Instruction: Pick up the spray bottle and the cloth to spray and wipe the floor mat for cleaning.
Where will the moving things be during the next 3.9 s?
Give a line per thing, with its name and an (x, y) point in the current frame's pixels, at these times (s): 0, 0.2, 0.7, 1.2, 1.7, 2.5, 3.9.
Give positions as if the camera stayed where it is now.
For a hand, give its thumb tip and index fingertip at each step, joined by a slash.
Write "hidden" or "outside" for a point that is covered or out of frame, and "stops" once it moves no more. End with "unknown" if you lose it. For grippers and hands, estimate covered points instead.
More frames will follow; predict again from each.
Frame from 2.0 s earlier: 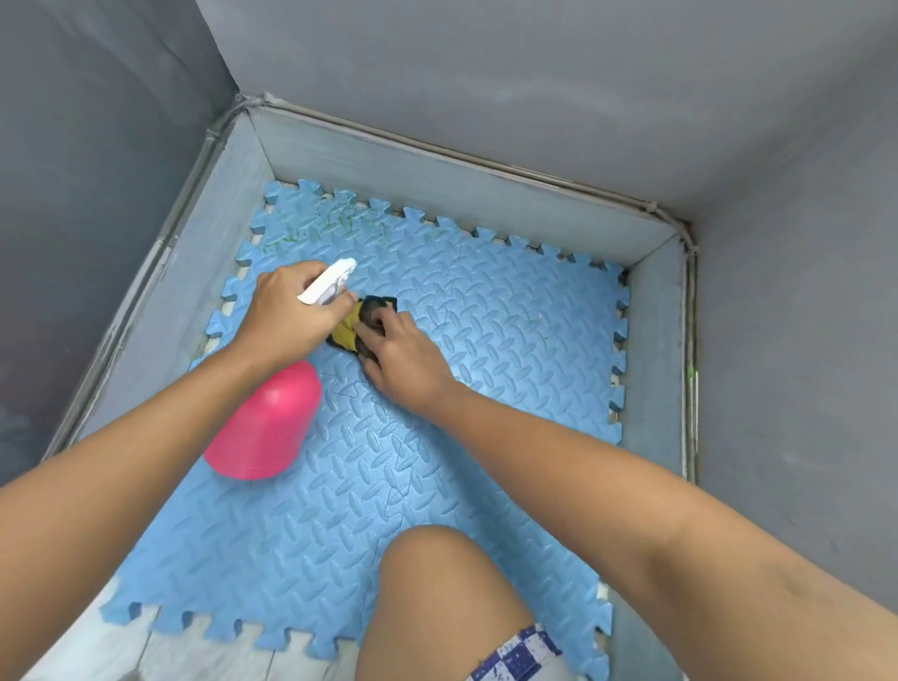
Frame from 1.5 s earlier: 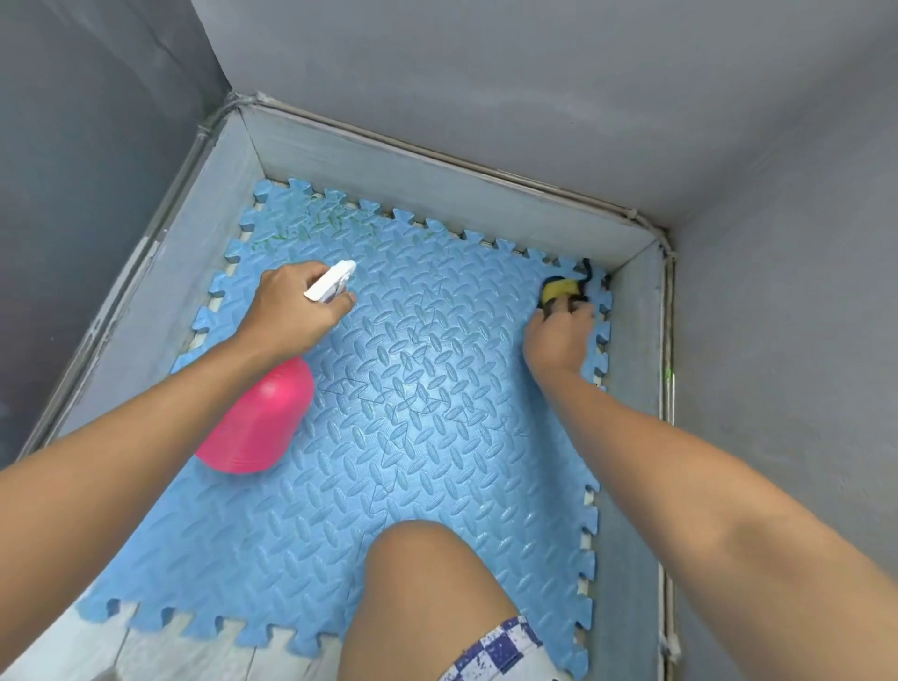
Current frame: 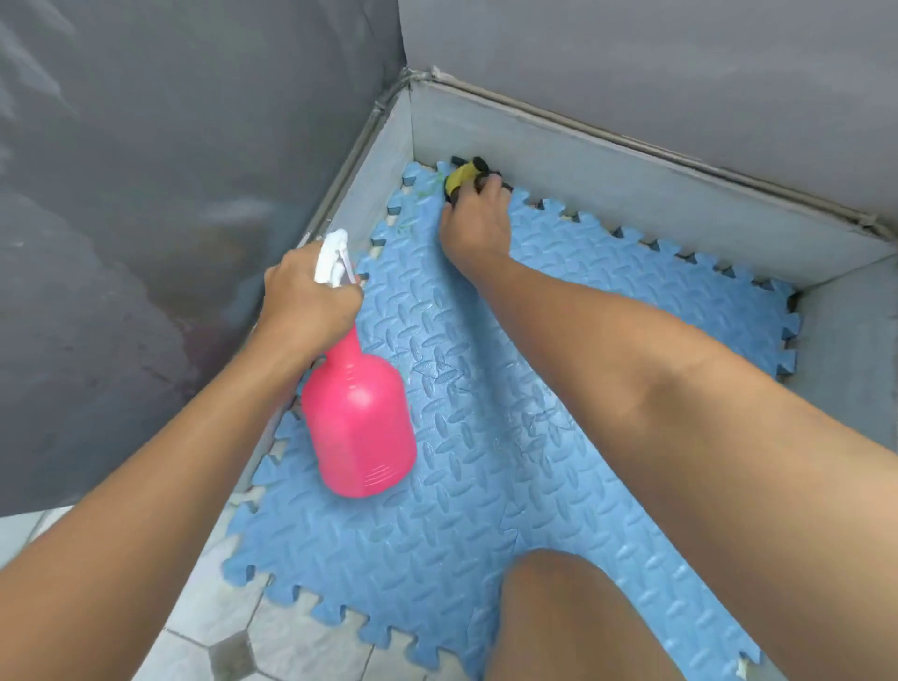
pink spray bottle with white trigger: (354, 396) (338, 406) (344, 404) (351, 412) (366, 426) (374, 421) (342, 438)
dark gray and yellow cloth: (469, 178) (410, 175) (656, 284) (494, 219) (594, 275) (536, 277) (590, 257)
left hand: (343, 279)/(340, 283) (319, 292)/(329, 288) (389, 266)/(385, 273) (403, 278)/(383, 291) (456, 301)/(425, 306) (470, 309)/(444, 311) (388, 297)/(370, 332)
right hand: (452, 206)/(471, 190) (398, 207)/(410, 197) (648, 317)/(662, 303) (478, 251)/(494, 233) (593, 308)/(604, 278) (540, 310)/(538, 281) (582, 286)/(605, 254)

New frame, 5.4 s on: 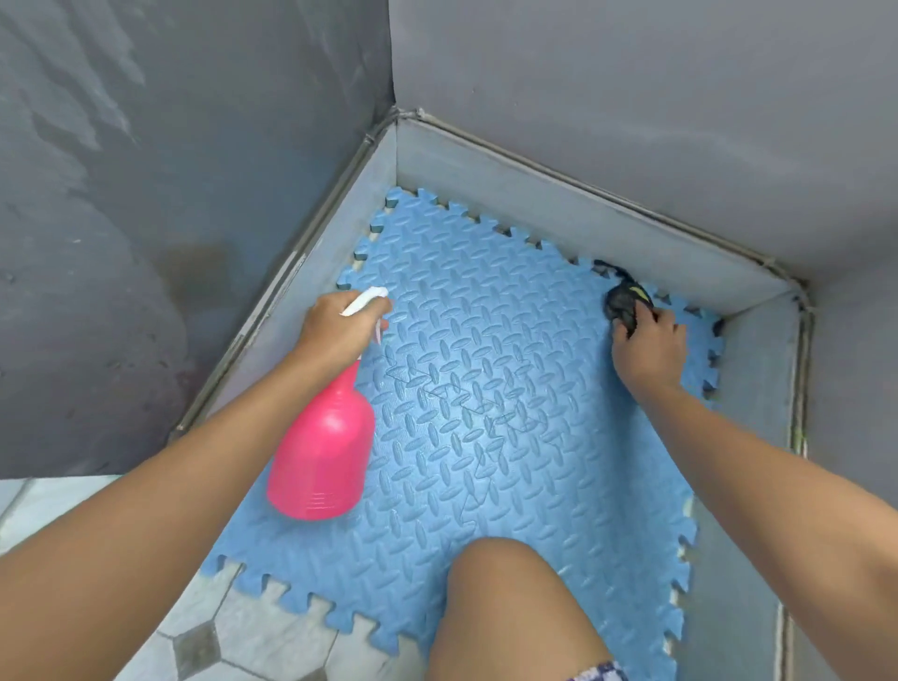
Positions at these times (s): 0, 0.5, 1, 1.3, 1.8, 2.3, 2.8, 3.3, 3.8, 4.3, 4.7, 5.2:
pink spray bottle with white trigger: (328, 431) (348, 385) (347, 387) (360, 401) (390, 424) (367, 449) (282, 527) (248, 538) (210, 569) outside outside outside
dark gray and yellow cloth: (627, 300) (616, 290) (378, 271) (581, 271) (621, 306) (633, 340) (559, 273) (371, 382) (393, 233) (385, 309) (344, 329) (364, 337)
left hand: (393, 299)/(390, 318) (378, 257)/(357, 294) (372, 280)/(352, 300) (401, 291)/(378, 309) (461, 321)/(434, 326) (441, 346)/(411, 348) (352, 391)/(316, 409) (290, 397)/(277, 399) (285, 418)/(276, 422) (245, 506)/(225, 521) (214, 516)/(198, 537) (200, 521)/(195, 524)
right hand: (620, 326)/(643, 310) (595, 302)/(617, 297) (373, 316)/(371, 285) (572, 297)/(586, 287) (607, 330)/(624, 311) (632, 369)/(646, 346) (544, 290)/(563, 275) (398, 397)/(377, 373) (395, 257)/(400, 237) (404, 329)/(386, 310) (349, 355)/(349, 327) (385, 358)/(368, 337)

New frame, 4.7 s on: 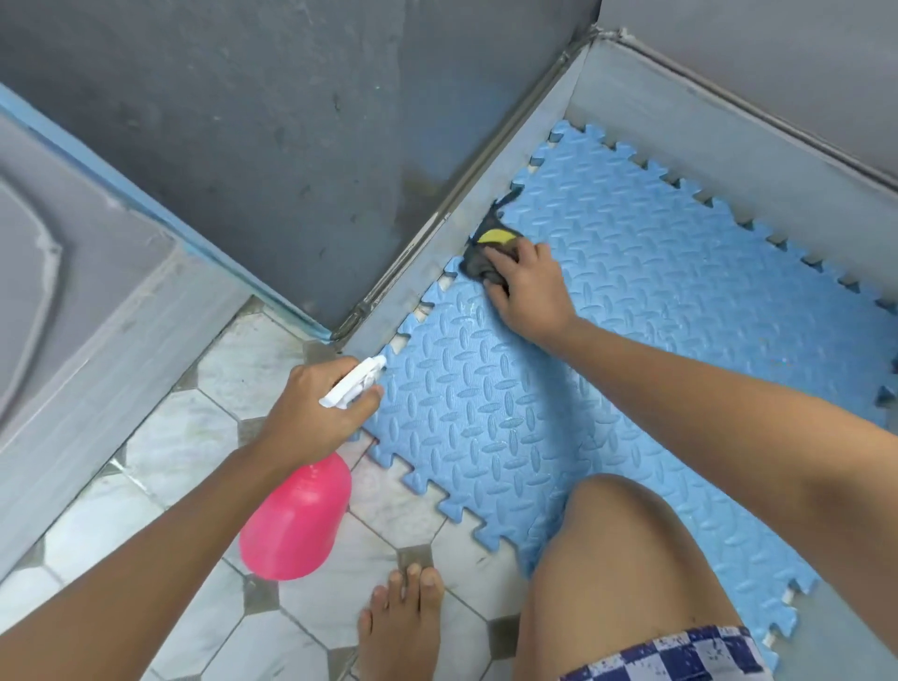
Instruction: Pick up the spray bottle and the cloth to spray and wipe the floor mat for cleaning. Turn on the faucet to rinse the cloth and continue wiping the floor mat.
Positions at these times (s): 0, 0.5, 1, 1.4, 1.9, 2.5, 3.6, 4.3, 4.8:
pink spray bottle with white trigger: (302, 501) (281, 520) (184, 503) (83, 438) (94, 420) stops
dark gray and yellow cloth: (491, 253) (509, 265) (384, 376) (367, 410) (367, 406) outside outside outside outside
left hand: (376, 386)/(357, 401) (360, 388)/(356, 390) (234, 352)/(247, 364) (140, 323)/(139, 308) (240, 422)/(190, 406) unknown
right hand: (493, 279)/(494, 253) (525, 288)/(511, 266) (381, 419)/(387, 381) (381, 453)/(369, 409) (374, 431)/(365, 405) outside outside outside outside

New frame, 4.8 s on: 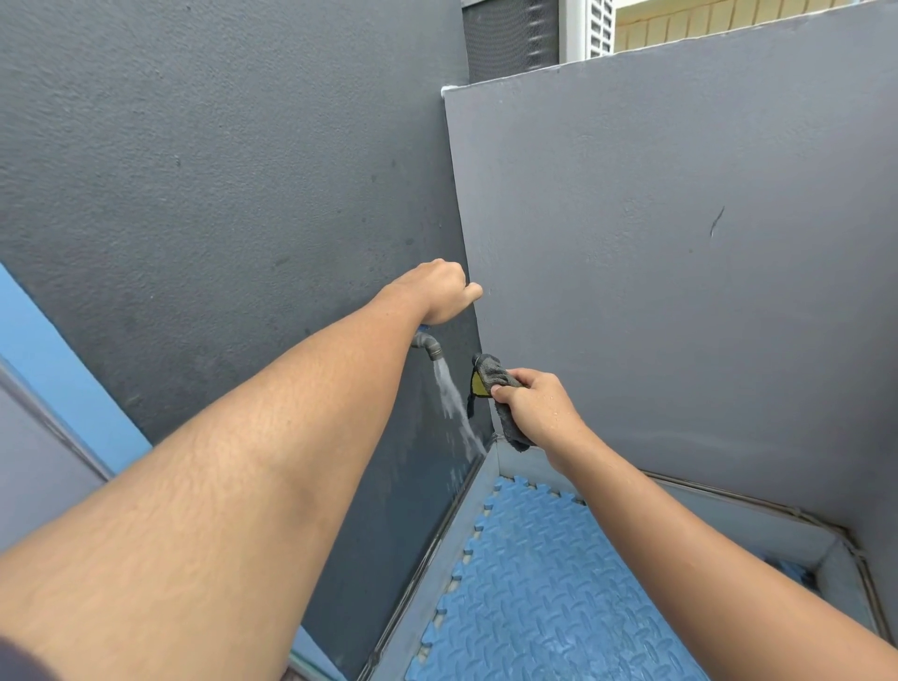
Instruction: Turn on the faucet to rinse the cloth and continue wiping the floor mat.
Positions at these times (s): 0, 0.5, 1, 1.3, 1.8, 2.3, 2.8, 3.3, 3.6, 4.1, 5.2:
dark gray and yellow cloth: (498, 390) (499, 397) (519, 467) (583, 564) (533, 630) (705, 555) (507, 529) (774, 578) (604, 521) (577, 529) (564, 505)
left hand: (468, 283)/(442, 299) (442, 285)/(435, 292) (526, 329)/(511, 327) (497, 535)/(491, 527) (479, 631)/(472, 600) (479, 631)/(468, 601) (479, 631)/(470, 603) (481, 629)/(471, 602) (481, 630)/(471, 601) (484, 625)/(475, 596) (479, 630)/(469, 601)
right hand: (498, 387)/(486, 386) (499, 395)/(489, 395) (520, 466)/(517, 474) (585, 572)/(582, 557) (552, 665)/(538, 631) (692, 571)/(710, 560) (521, 548)/(516, 529) (771, 601)/(797, 590) (601, 543)/(608, 530) (590, 543)/(588, 525) (583, 528)/(576, 506)

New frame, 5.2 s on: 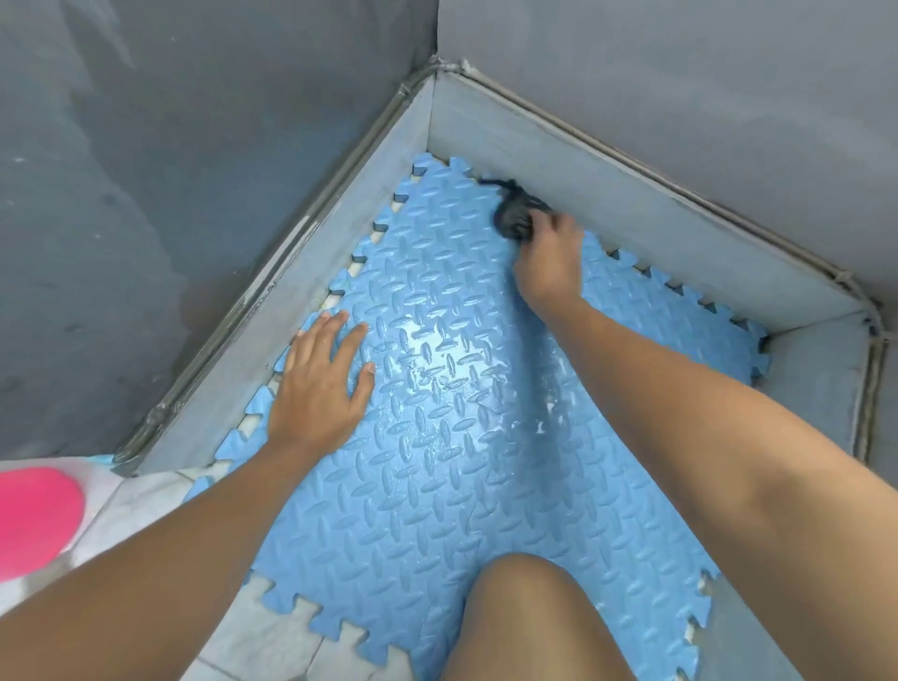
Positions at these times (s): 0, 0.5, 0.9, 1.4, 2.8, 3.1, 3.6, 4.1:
dark gray and yellow cloth: (519, 215) (609, 357) (487, 386) (660, 284) (347, 461) (568, 361) (334, 406) (605, 396)
left hand: (364, 362)/(354, 325) (367, 362)/(355, 325) (367, 362)/(355, 325) (367, 363)/(354, 325) (270, 470)/(269, 425) stops
right hand: (538, 251)/(535, 220) (600, 396)/(610, 364) (513, 414)/(499, 379) (637, 306)/(664, 289) (382, 502)/(358, 466) (569, 384)/(582, 356) (346, 453)/(339, 408) (608, 430)/(618, 396)

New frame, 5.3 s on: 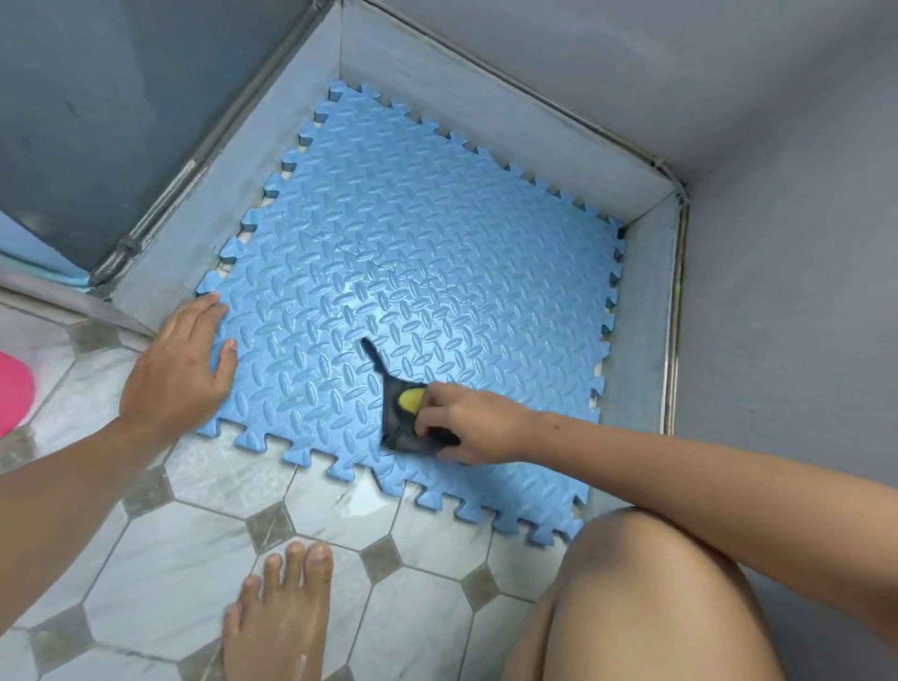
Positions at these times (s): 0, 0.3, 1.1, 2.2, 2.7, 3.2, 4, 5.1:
dark gray and yellow cloth: (411, 416) (507, 359) (590, 325) (553, 216) (245, 290) (299, 263) (356, 310) (241, 255)
left hand: (225, 347)/(218, 310) (226, 342)/(219, 310) (225, 347)/(220, 311) (231, 341)/(226, 313) (178, 380)/(166, 358) (162, 396)/(155, 362) stops
right hand: (445, 449)/(426, 431) (533, 383)/(516, 357) (578, 345)/(593, 325) (529, 227)/(555, 224) (280, 327)/(250, 299) (296, 301)/(292, 269) (351, 344)/(354, 316) (243, 305)/(235, 276)

